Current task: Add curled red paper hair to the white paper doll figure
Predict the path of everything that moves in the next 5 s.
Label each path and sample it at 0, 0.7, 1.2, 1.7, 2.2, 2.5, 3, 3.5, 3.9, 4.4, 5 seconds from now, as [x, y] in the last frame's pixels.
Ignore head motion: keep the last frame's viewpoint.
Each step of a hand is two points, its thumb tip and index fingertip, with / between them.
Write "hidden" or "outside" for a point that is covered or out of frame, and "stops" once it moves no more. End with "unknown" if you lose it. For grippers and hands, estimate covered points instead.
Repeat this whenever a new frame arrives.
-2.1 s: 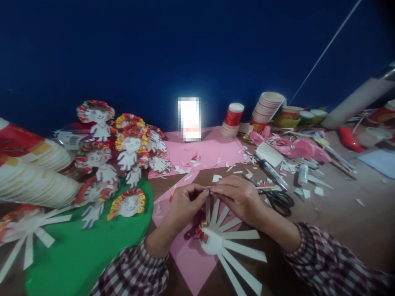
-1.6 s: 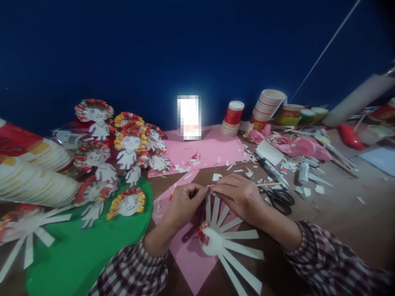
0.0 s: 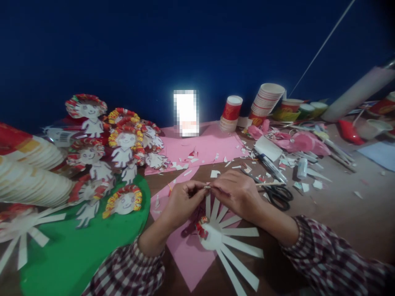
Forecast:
white paper cup cutout with radiating strips and red curls: [214, 237] [213, 238] [212, 238] [212, 239] [213, 238] [213, 236] [212, 233] [211, 231] [210, 231] [211, 231] [213, 228]
left hand: [209, 189]/[211, 188] [207, 191]/[209, 194] [207, 192]/[207, 197] [208, 187]/[206, 198] [207, 187]/[206, 196] [207, 187]/[206, 194] stops
right hand: [214, 190]/[214, 191] [213, 190]/[210, 191] [212, 191]/[209, 191] [212, 191]/[212, 194] [212, 191]/[211, 191] [213, 190]/[208, 188] stops

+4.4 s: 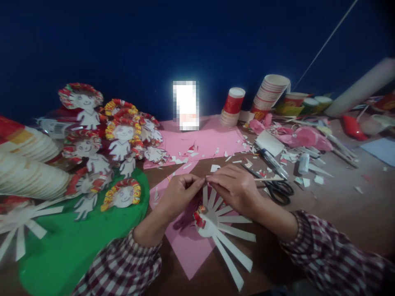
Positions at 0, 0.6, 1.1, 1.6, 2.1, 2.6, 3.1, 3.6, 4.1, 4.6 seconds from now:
white paper cup cutout with radiating strips and red curls: [210, 224] [213, 221] [211, 220] [210, 219] [211, 219] [210, 219] [208, 218] stops
left hand: [205, 181]/[206, 189] [205, 184]/[206, 186] [206, 188]/[207, 185] [207, 184]/[208, 190] [206, 183]/[206, 190] [206, 187]/[208, 187] [207, 192]/[209, 187] [208, 185]/[207, 192] [206, 185]/[207, 187] [208, 185]/[203, 175]

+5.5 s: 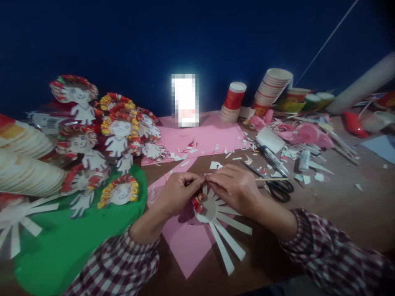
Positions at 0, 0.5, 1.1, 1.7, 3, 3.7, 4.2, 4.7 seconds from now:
white paper cup cutout with radiating strips and red curls: [207, 210] [207, 207] [208, 206] [207, 205] [205, 203] [206, 201] stops
left hand: [206, 179]/[205, 191] [206, 183]/[208, 182] [206, 179]/[206, 171] [205, 178]/[205, 190] [203, 181]/[204, 188] [206, 184]/[206, 183] [208, 183]/[205, 169] [205, 178]/[203, 170]

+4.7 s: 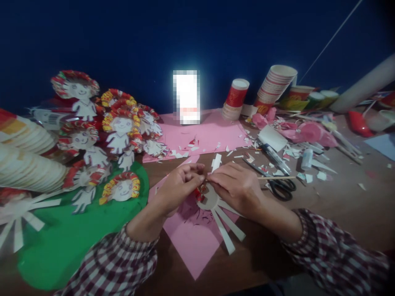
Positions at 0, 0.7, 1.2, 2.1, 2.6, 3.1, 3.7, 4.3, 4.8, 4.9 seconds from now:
white paper cup cutout with radiating strips and red curls: [209, 197] [207, 196] [206, 194] [207, 193] [207, 192] [206, 191] [204, 181] stops
thin wooden stick: [259, 178] [258, 177] [257, 179] [263, 178] [243, 178] [213, 176] [222, 164] stops
left hand: [207, 175]/[205, 167] [206, 179]/[202, 167] [205, 183]/[201, 169] [205, 182]/[201, 168] [202, 182]/[200, 169] [203, 181]/[199, 168] [195, 173]/[192, 160] [198, 173]/[192, 161] stops

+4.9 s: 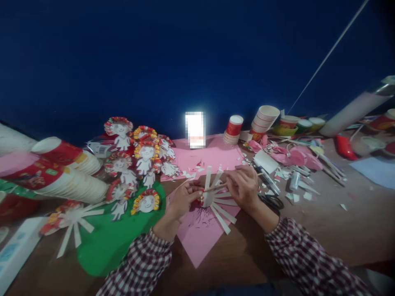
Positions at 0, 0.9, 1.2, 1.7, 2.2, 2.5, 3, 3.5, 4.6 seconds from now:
thin wooden stick: [221, 186] [247, 181] [246, 182] [246, 182] [246, 183] [245, 183] [245, 183] [245, 183] [256, 193]
right hand: [229, 179]/[226, 174] [216, 192]/[212, 190] [215, 192]/[211, 191] [215, 192]/[211, 191] [215, 193]/[211, 191] [216, 193]/[211, 191] [214, 193]/[211, 192] [215, 193]/[210, 191] [225, 185]/[219, 179]

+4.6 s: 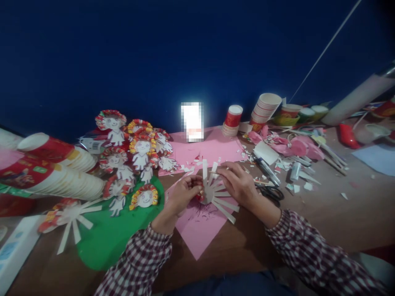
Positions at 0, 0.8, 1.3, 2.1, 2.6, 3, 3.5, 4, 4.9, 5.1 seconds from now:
white paper cup cutout with radiating strips and red curls: [209, 193] [212, 201] [212, 206] [214, 209] [214, 219] stops
thin wooden stick: [256, 184] [250, 185] [246, 184] [249, 179] [247, 177] [247, 177] [248, 181] stops
left hand: [204, 187]/[203, 179] [202, 181]/[203, 179] [202, 180]/[202, 185] [204, 184]/[206, 184] [205, 188]/[208, 183] [207, 186]/[208, 183] [206, 186]/[209, 183] [207, 187]/[209, 183] [206, 184]/[207, 189] [206, 184]/[208, 188]
right hand: [224, 177]/[217, 171] [215, 187]/[211, 183] [213, 190]/[209, 190] [218, 186]/[212, 181] [217, 187]/[210, 182] stops

